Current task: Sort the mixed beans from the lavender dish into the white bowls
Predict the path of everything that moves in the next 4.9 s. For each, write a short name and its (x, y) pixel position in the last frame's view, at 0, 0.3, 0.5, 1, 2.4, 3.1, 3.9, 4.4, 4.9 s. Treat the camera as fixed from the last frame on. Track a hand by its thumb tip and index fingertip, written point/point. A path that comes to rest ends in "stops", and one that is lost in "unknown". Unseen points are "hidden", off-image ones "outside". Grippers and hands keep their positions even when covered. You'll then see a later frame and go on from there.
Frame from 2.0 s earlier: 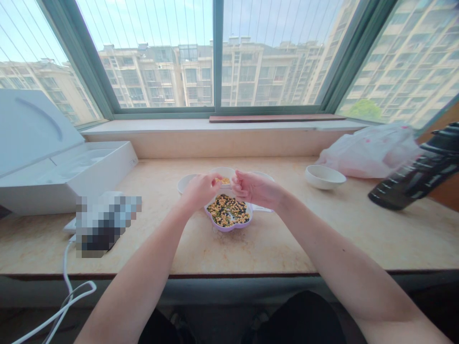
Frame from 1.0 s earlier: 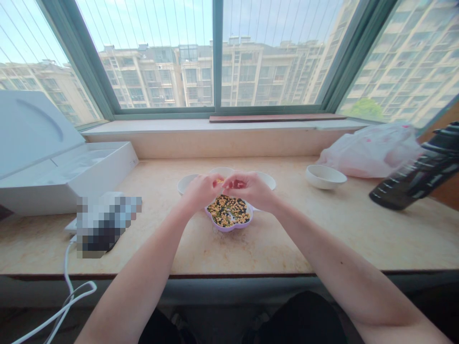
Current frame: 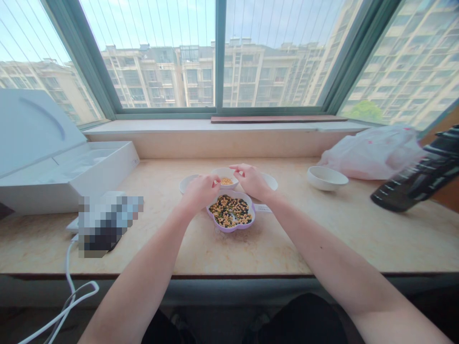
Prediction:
pinch of small beans: hidden hidden hidden hidden (230, 204) (210, 169) (216, 172) (221, 173) hidden
left hand: (218, 185)/(220, 185) (218, 186)/(219, 186) (219, 190)/(220, 193) (227, 213)/(224, 218) (228, 207)/(227, 208) (211, 164)/(210, 167) (218, 174)/(218, 178) (221, 176)/(221, 179) (218, 182)/(221, 180)
right hand: (235, 173)/(227, 171) (240, 177)/(233, 176) (239, 184)/(234, 186) (238, 190)/(233, 192) (235, 193)/(233, 196) (234, 192)/(231, 196) (233, 193)/(231, 196) (233, 193)/(231, 196) (233, 210)/(232, 212)

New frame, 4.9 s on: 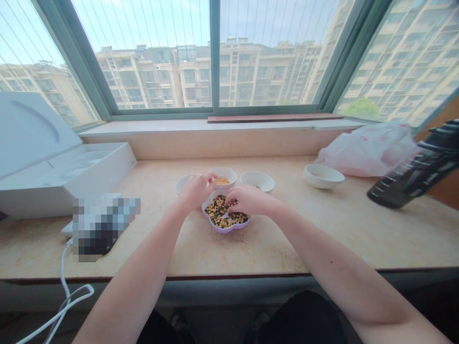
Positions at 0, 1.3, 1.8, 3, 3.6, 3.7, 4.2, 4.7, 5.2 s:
pinch of small beans: hidden (223, 201) (228, 185) (226, 183) (230, 174) (235, 168) (232, 166) (227, 171) (245, 166)
left hand: (214, 182)/(218, 180) (217, 184)/(221, 182) (215, 182)/(221, 183) (217, 184)/(221, 184) (216, 186)/(219, 190) (216, 189)/(218, 195) (217, 196)/(217, 204) (220, 208)/(219, 212) (221, 211)/(221, 217)
right hand: (230, 210)/(229, 212) (222, 203)/(229, 210) (221, 180)/(232, 195) (224, 185)/(230, 187) (227, 174)/(229, 180) (234, 162)/(233, 173) (230, 163)/(232, 170) (230, 174)/(223, 176) (247, 167)/(244, 169)

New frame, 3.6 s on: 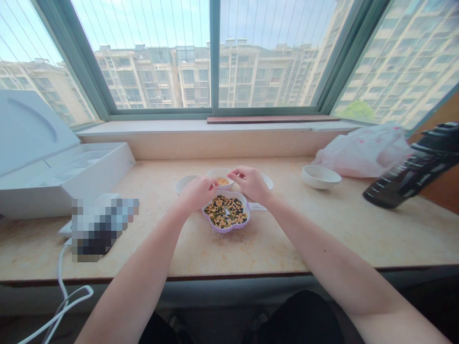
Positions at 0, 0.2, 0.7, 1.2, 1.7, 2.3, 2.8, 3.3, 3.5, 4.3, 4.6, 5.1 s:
pinch of small beans: (229, 175) (235, 169) (232, 166) (226, 172) (245, 167) hidden hidden hidden hidden hidden hidden hidden
pinch of small beans: hidden hidden hidden hidden hidden hidden (226, 206) (220, 178) (214, 172) (211, 176) (218, 175) (230, 177)
left hand: (216, 186)/(219, 191) (215, 189)/(218, 195) (217, 196)/(216, 204) (220, 208)/(219, 213) (221, 211)/(221, 217) (221, 212)/(224, 218) (224, 208)/(221, 215) (226, 170)/(220, 186) (217, 158)/(211, 180) (203, 158)/(210, 183) (221, 170)/(219, 182) (227, 182)/(231, 179)
right hand: (227, 174)/(229, 180) (234, 163)/(233, 174) (230, 164)/(232, 170) (230, 174)/(222, 176) (246, 168)/(243, 170) (241, 174)/(239, 177) (238, 176)/(236, 179) (237, 178)/(235, 180) (237, 178)/(235, 180) (240, 176)/(238, 178) (245, 171)/(243, 174) (232, 177)/(230, 184)

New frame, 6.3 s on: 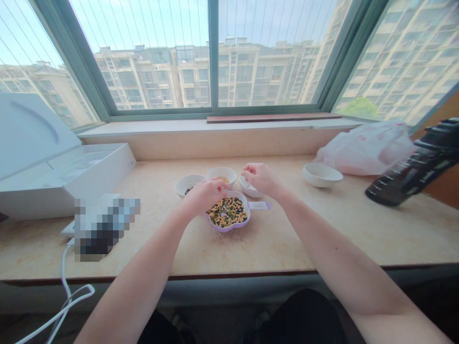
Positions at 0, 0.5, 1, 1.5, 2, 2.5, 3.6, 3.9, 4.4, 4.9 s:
pinch of small beans: (245, 171) (259, 176) hidden hidden hidden hidden hidden hidden hidden hidden
pinch of small beans: hidden hidden (223, 203) (227, 182) (203, 160) (205, 161) (220, 174) hidden hidden hidden
left hand: (227, 194)/(229, 193) (218, 204)/(222, 211) (221, 205)/(221, 213) (228, 184)/(231, 184) (204, 159)/(210, 154) (204, 159)/(209, 155) (219, 176)/(223, 176) (216, 177)/(220, 171) (216, 183)/(221, 179) (219, 184)/(225, 181)
right hand: (244, 174)/(242, 179) (262, 181)/(258, 182) (254, 179)/(254, 181) (252, 175)/(253, 178) (240, 177)/(240, 181) (236, 180)/(236, 182) (235, 182)/(234, 184) (230, 204)/(227, 205) (233, 214)/(231, 216) (226, 209)/(230, 213)

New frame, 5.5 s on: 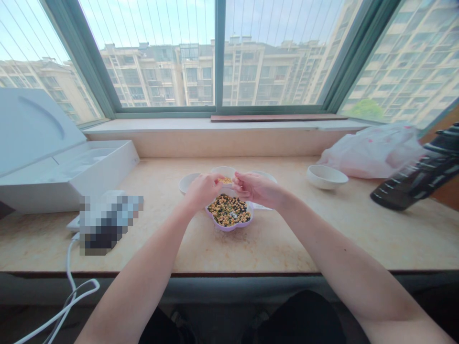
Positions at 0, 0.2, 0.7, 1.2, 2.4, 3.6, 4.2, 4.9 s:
pinch of small beans: (237, 180) (239, 175) (240, 170) (232, 171) hidden hidden hidden hidden
pinch of small beans: hidden hidden hidden hidden (230, 205) (217, 173) (225, 177) (229, 179)
left hand: (221, 184)/(226, 181) (222, 184)/(227, 183) (225, 192)/(230, 195) (225, 202)/(227, 207) (228, 207)/(226, 213) (218, 172)/(224, 167) (225, 176)/(228, 165) (227, 180)/(233, 174)
right hand: (233, 173)/(239, 185) (237, 167)/(242, 180) (239, 163)/(243, 177) (232, 173)/(231, 176) (234, 181)/(232, 184) (233, 183)/(231, 185) (229, 182)/(227, 186) (228, 182)/(225, 185)

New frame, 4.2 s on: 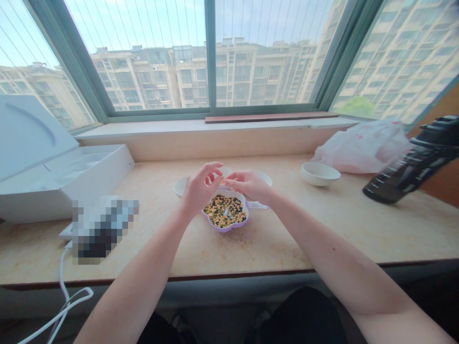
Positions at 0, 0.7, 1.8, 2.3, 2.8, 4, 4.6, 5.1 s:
pinch of small beans: (220, 179) (224, 180) (250, 170) hidden hidden hidden hidden hidden
pinch of small beans: hidden hidden hidden hidden (227, 204) (196, 162) (212, 169) (223, 182)
left hand: (220, 177)/(222, 166) (222, 181)/(228, 175) (220, 196)/(225, 198) (224, 210)/(227, 212) (225, 207)/(225, 212) (192, 152)/(203, 163) (216, 170)/(212, 172) (223, 185)/(223, 186)
right hand: (224, 183)/(223, 187) (222, 183)/(220, 186) (249, 170)/(249, 172) (254, 178)/(249, 180) (245, 181)/(239, 184) (231, 183)/(230, 186) stops

